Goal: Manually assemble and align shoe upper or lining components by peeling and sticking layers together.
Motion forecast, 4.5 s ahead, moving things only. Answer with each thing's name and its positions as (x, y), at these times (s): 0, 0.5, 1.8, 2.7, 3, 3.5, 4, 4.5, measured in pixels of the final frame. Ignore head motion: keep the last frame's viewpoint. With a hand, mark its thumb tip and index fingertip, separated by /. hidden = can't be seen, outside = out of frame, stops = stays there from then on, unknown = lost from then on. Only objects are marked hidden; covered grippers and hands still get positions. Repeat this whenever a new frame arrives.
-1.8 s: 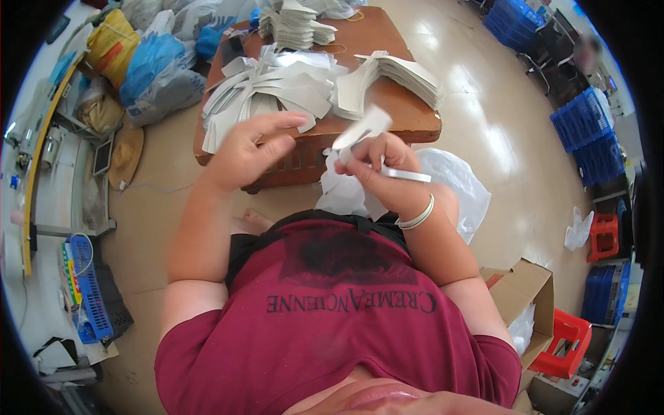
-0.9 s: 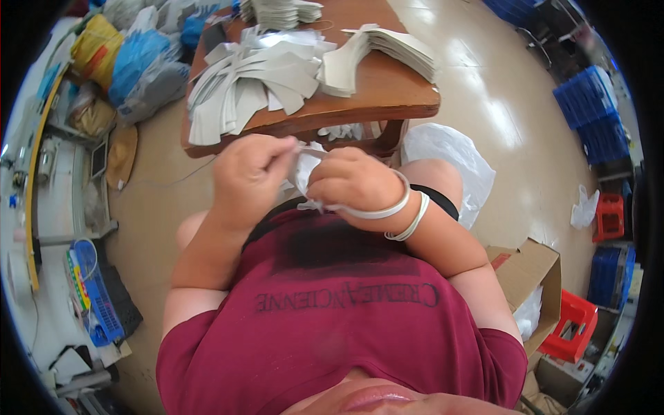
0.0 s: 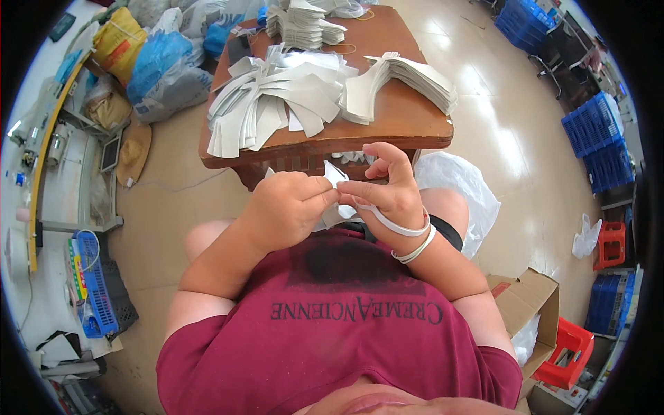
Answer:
cream Y-shaped shoe piece: (334, 205) (338, 204) (326, 194) (311, 190) (254, 139) (279, 121) (358, 164) (370, 185)
bunch of translucent white backing films: (338, 187) (339, 184) (340, 196) (347, 188) (358, 202) (389, 205) (386, 202) (410, 189)
left hand: (323, 204)/(335, 194) (329, 196)/(335, 188) (322, 163)/(329, 170) (300, 140)/(305, 141) (205, 110)/(211, 108) (261, 94)/(271, 93) (330, 156)/(337, 116) (311, 185)/(342, 176)
right hand: (350, 198)/(344, 187) (355, 202)/(348, 189) (352, 195)/(350, 185) (350, 231)/(355, 234) (391, 222)/(390, 220) (396, 197)/(411, 189) (416, 180)/(428, 183) (420, 239)/(438, 232)

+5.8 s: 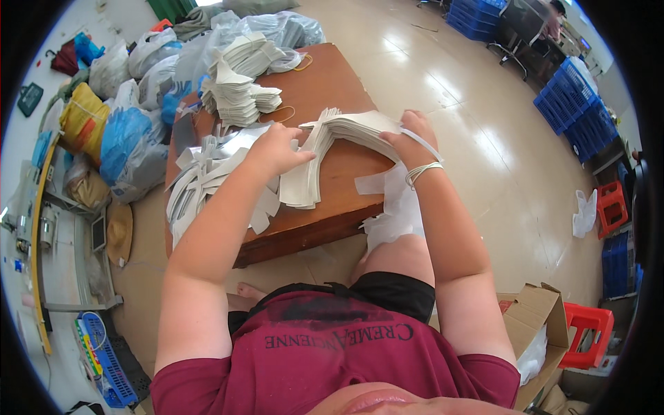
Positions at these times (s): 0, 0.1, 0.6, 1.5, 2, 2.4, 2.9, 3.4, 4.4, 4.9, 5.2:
bunch of translucent white backing films: (396, 205) (396, 208) (400, 206) (311, 267) (267, 299) (270, 299) (267, 276) (259, 278) (264, 283) (248, 318) (266, 312)
cream Y-shaped shoe piece: hidden hidden hidden (217, 173) (201, 172) (165, 159) (187, 226) (255, 292) (225, 273) (201, 312) (199, 290)
cream Y-shaped shoe piece: hidden hidden hidden hidden hidden (216, 203) (231, 243) (230, 250) (224, 249) (233, 303) (223, 307)
left hand: (311, 157)/(299, 131) (319, 161)/(301, 130) (324, 156)/(309, 140) (191, 196)/(187, 191) (196, 177)/(181, 166) (167, 159)/(164, 151) (184, 213)/(185, 207) (255, 315)/(262, 311) (231, 273)/(227, 269) (205, 316)/(207, 292) (198, 316)/(205, 291)
right hand: (391, 132)/(403, 123) (385, 138)/(397, 124) (386, 144)/(397, 137) (309, 307)/(310, 294) (294, 308)/(294, 301) (294, 300)/(289, 298) (264, 249)/(255, 246) (262, 254)/(255, 249) (260, 252)/(254, 246) (249, 312)/(261, 293) (249, 317)/(265, 297)

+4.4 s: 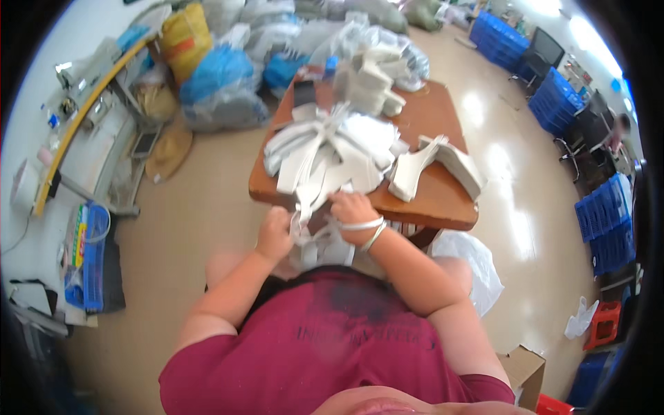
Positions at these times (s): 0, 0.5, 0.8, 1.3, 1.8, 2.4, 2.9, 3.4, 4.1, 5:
bunch of translucent white backing films: (330, 247) (347, 257) (356, 261) (350, 230) (368, 223) (349, 221) (340, 225) (336, 234) (378, 234) (400, 255)
cream Y-shaped shoe piece: (299, 223) (306, 234) (322, 212) (294, 188) (307, 151) (313, 123) (257, 100) (287, 151) (298, 161) (295, 163)
cream Y-shaped shoe piece: (308, 202) (337, 242) (328, 243) (326, 193) (340, 154) (335, 137) (326, 138) (321, 152) (331, 165) (331, 165)
left hand: (303, 226)/(300, 221) (302, 241)/(312, 222) (317, 232)/(328, 215) (283, 202)/(300, 182) (294, 167)/(302, 157) (305, 140)/(305, 125) (249, 93)/(253, 96) (286, 163)/(289, 162) (297, 155)/(305, 154) (292, 157)/(295, 160)
right hand: (341, 218)/(337, 211) (353, 251)/(371, 239) (340, 259)/(361, 248) (362, 213)/(379, 213) (373, 179)/(378, 185) (349, 201)/(350, 198) (341, 195)/(343, 193) (342, 213)/(345, 205) (399, 244)/(403, 246) (418, 257)/(420, 255)

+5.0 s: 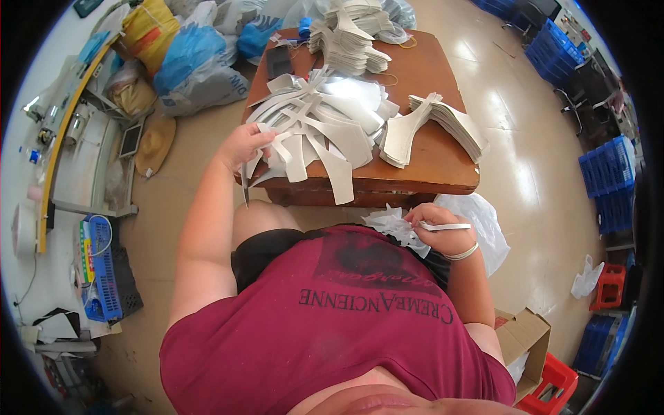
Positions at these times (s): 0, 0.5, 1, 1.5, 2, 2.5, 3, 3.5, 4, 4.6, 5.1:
bunch of translucent white backing films: (396, 227) (412, 227) (452, 245) (458, 244) (456, 253) (452, 250) (451, 244) (453, 235) (453, 248) (442, 235) (447, 245)
cream Y-shaped shoe piece: (276, 142) (272, 170) (452, 228) (460, 231) (459, 235) (457, 233) (449, 223) (437, 155) (431, 106) (464, 140) (414, 202)
left hand: (271, 136)/(276, 138) (249, 160)/(261, 146) (453, 221)/(458, 211) (456, 227)/(469, 221) (446, 235)/(459, 232) (456, 231)/(457, 225) (460, 207)/(461, 204) (408, 112)/(416, 119) (434, 73)/(441, 86) (464, 110)/(468, 128) (411, 174)/(418, 158)
right hand: (416, 228)/(418, 226) (448, 233)/(450, 232) (471, 236)/(471, 232) (467, 237)/(472, 233) (473, 237)/(485, 229) (462, 240)/(472, 239) (466, 239)/(472, 231) (454, 283)/(467, 282) (482, 269)/(495, 271) (479, 222)/(469, 202) (475, 245)/(482, 234)

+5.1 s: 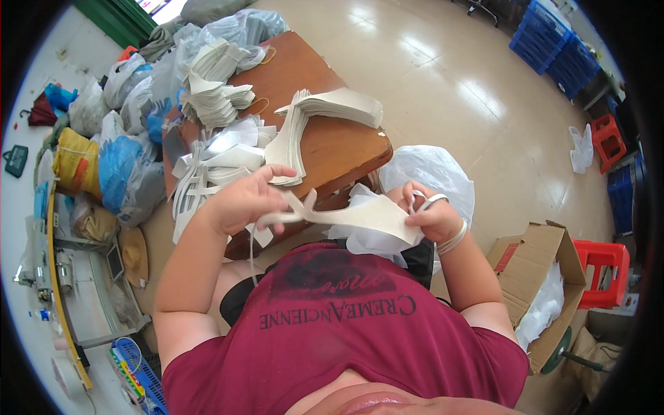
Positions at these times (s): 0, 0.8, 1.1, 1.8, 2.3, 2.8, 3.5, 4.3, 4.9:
bunch of translucent white backing films: (376, 232) (371, 163) (368, 158) (338, 196) (302, 248) (314, 247) (334, 248) (333, 255) (337, 251)
cream Y-shaped shoe piece: (313, 214) (303, 98) stops
cream Y-shaped shoe piece: hidden hidden hidden (208, 185) (203, 180) (172, 189) (343, 215) (341, 230) (340, 215)
left hand: (283, 197)/(295, 173) (286, 122)/(288, 107) (292, 128)/(287, 113) (181, 198)/(176, 192) (199, 188)/(192, 181) (181, 196)/(162, 188) (334, 216)/(340, 203) (332, 227)/(337, 220) (334, 223)/(337, 213)
right hand: (405, 215)/(411, 198) (360, 87)/(373, 82) (361, 89)/(374, 82) (366, 225)/(371, 219) (344, 268)/(352, 259) (359, 261)/(362, 255) (358, 238)/(355, 234) (351, 217)/(360, 192) (350, 228)/(344, 224)

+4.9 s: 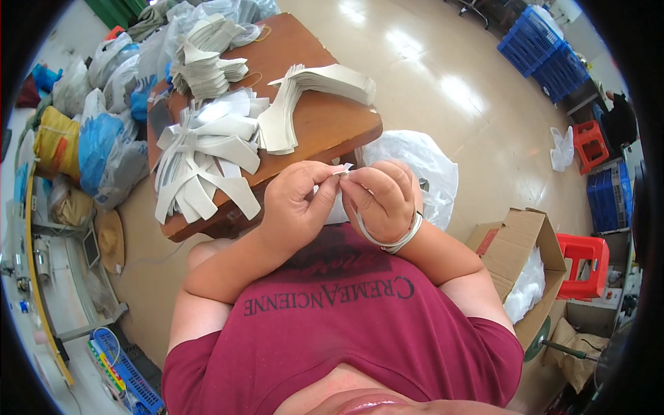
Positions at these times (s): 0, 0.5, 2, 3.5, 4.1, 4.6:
bunch of translucent white backing films: (338, 209) (335, 206) (332, 209) (358, 198) (370, 175) (370, 144)
cream Y-shaped shoe piece: (341, 173) (332, 172) (330, 174) (311, 119) (316, 129) (297, 75)
left hand: (335, 181)/(339, 170) (325, 168)/(327, 159) (321, 174)/(328, 164) (294, 79)/(280, 52) (272, 149)/(288, 139) (282, 102)/(284, 87)
right hand: (351, 187)/(348, 179) (349, 193)/(348, 189) (346, 192)/(343, 183) (360, 203)/(363, 189) (392, 127)/(399, 134) (350, 60)/(355, 63)

